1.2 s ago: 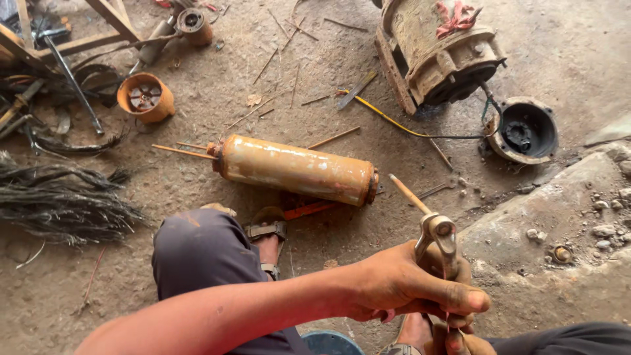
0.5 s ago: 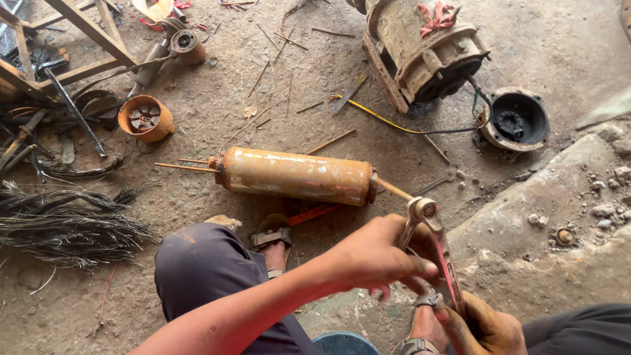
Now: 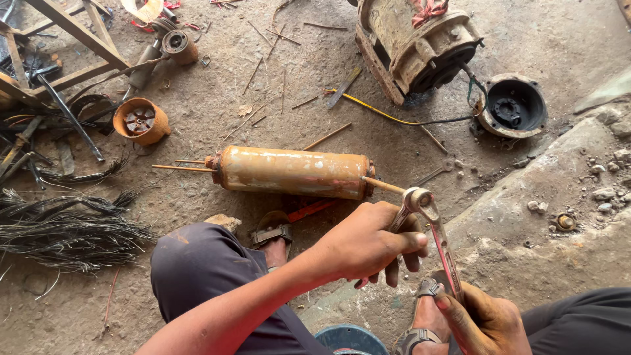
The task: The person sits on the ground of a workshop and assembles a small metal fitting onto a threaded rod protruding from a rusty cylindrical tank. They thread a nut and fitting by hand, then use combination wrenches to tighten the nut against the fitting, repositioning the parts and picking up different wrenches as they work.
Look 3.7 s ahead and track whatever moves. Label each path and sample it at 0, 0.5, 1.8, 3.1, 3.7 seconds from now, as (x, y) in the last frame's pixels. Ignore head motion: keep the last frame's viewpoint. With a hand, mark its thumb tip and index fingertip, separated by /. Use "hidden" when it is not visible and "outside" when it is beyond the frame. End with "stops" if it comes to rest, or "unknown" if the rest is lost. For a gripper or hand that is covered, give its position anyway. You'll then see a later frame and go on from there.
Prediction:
rusty threaded rod with nut: (388, 186) (377, 188) (368, 186) (381, 211) (384, 220)
red-handled combination wrench: (444, 251) (444, 252) (445, 248) (436, 290) (429, 286)
left hand: (424, 241)/(417, 255) (420, 242)/(417, 259) (382, 226)/(387, 206) (415, 250)/(414, 235) (414, 249)/(421, 242)
right hand: (445, 300)/(440, 293) (444, 298)/(444, 283) (443, 288)/(458, 296) (428, 254)/(435, 227) (435, 245)/(446, 233)

